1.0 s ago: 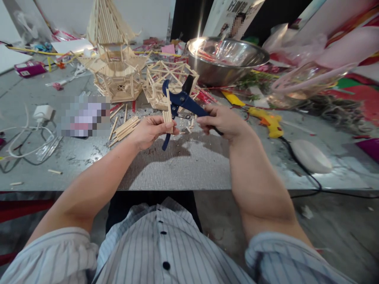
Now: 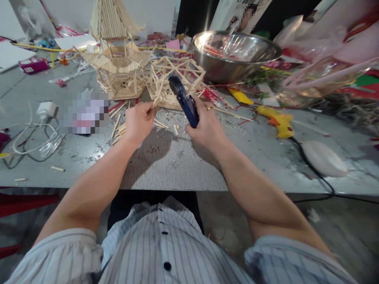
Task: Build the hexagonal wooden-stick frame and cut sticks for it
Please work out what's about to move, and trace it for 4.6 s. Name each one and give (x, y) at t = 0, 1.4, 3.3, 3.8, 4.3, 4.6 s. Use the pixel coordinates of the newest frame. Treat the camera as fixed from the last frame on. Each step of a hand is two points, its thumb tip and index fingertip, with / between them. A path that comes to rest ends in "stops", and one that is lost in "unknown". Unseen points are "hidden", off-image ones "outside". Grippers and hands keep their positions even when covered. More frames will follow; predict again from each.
blue pipe cutter: (184, 100) (173, 110) (176, 110) (185, 105) stops
small bunch of wooden sticks: (157, 101) (156, 104) hidden (159, 109) (171, 135) (172, 136)
left hand: (155, 108)/(154, 117) (157, 109)/(160, 110) unknown
right hand: (185, 125)/(189, 98) (181, 130)/(179, 109) (184, 130)/(182, 122) (192, 128)/(189, 122) stops

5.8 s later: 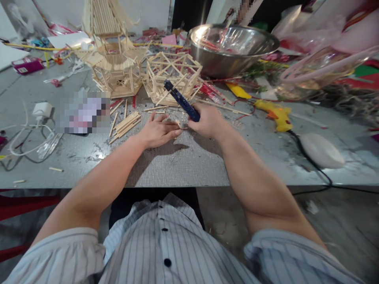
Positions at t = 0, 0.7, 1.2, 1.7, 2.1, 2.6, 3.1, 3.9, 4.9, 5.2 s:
blue pipe cutter: (182, 101) (177, 105) (173, 107) (174, 107) (172, 108) (168, 109) (171, 108) (178, 104) (186, 109) (186, 109)
thin wooden stick: (155, 108) (160, 104) (161, 100) (161, 99) (162, 97) (158, 101) (158, 103) (158, 96) (172, 118) (172, 119)
left hand: (179, 131)/(180, 131) (161, 109)/(158, 105) (157, 105)/(160, 104) (159, 103)/(162, 106) (156, 105)/(157, 108) (155, 105)/(157, 106) (156, 104)/(160, 105) (156, 102)/(157, 114) (167, 119)/(165, 127) (166, 121)/(165, 128)
right hand: (188, 123)/(185, 117) (184, 125)/(182, 117) (182, 128)/(179, 116) (183, 127)/(176, 111) (181, 127)/(178, 119) (179, 128)/(175, 115) (182, 131)/(170, 104) (187, 125)/(179, 99) (174, 120)/(170, 113) (174, 120)/(173, 120)

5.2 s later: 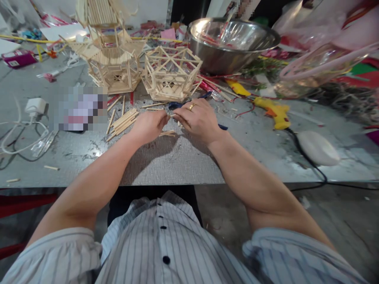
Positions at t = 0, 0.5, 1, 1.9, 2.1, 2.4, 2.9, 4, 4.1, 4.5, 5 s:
thin wooden stick: (171, 116) (171, 117) (170, 117) (173, 120) (171, 130) hidden hidden hidden hidden hidden hidden
left hand: (164, 118)/(164, 125) (168, 118)/(163, 126) (167, 119)/(163, 125) (170, 120)/(168, 130) (166, 124)/(165, 129) (166, 127)/(165, 130) (161, 126)/(163, 131) (162, 136)/(162, 135) (161, 134)/(162, 134) (158, 131)/(162, 132) (155, 130)/(159, 130)
right hand: (172, 117)/(171, 117) (173, 116)/(175, 120) (172, 117)/(175, 122) (176, 123)/(177, 130) (179, 133)/(178, 133) (176, 129)/(173, 128) (171, 136)/(168, 130) (171, 133)/(168, 131) (174, 128)/(172, 127) (180, 128)/(178, 128) (179, 134)/(177, 135)

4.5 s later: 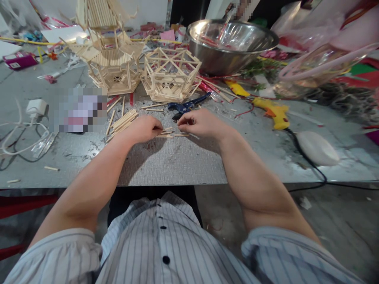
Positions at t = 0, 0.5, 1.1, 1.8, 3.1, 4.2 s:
short wooden stick: hidden (175, 136) (178, 136) (181, 115) (180, 116) (175, 112)
left hand: (158, 132)/(162, 133) (154, 130)/(159, 131) (152, 124)/(157, 126) (139, 107)/(143, 103) (148, 121)/(149, 122) unknown
right hand: (180, 128)/(177, 128) (178, 135)/(177, 136) (181, 137)/(179, 136) (184, 119)/(181, 119) (174, 119)/(180, 115) (182, 113)/(179, 116)

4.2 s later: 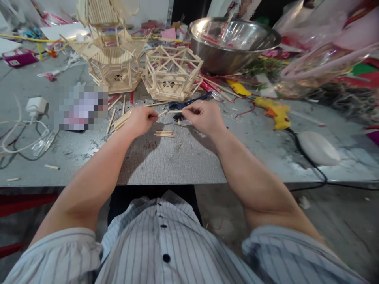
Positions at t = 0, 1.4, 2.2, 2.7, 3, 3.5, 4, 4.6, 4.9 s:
short wooden stick: (176, 111) (168, 116) (169, 121) (168, 119) (169, 119) (169, 121) (171, 121) (176, 113) (175, 112)
right hand: (183, 112)/(180, 115) (171, 126)/(168, 128) (166, 118)/(165, 116) (167, 124)/(165, 123) (167, 125)/(166, 118) (167, 126)/(168, 124) (167, 126)/(169, 125) (165, 115)/(174, 119) (164, 116)/(172, 117)

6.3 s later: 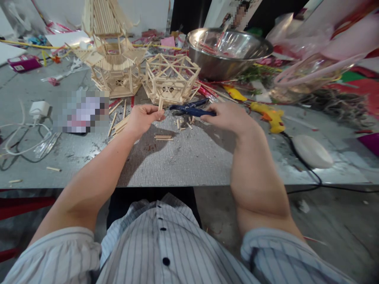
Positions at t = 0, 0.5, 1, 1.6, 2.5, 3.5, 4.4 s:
blue pipe cutter: (189, 110) (218, 77) (207, 79) (205, 76) (213, 75) (178, 114) (179, 116)
short wooden stick: (162, 106) (164, 104) (167, 108) (166, 109) (172, 113) (165, 112) (166, 114)
wooden stick piece: (160, 105) (162, 104) (165, 107) (165, 108) (171, 112) (163, 113) (164, 115)
left hand: (165, 112)/(164, 115) (167, 112)/(166, 113) (172, 116)/(169, 118) (172, 117)/(169, 119) (176, 121)/(172, 124) (165, 123)/(163, 125) (165, 126)/(163, 128)
right hand: (199, 119)/(204, 117) (214, 101)/(225, 101) (207, 105)/(218, 107) (192, 106)/(190, 105) (189, 107)/(191, 104) (188, 124)/(178, 104) (189, 125)/(179, 110)

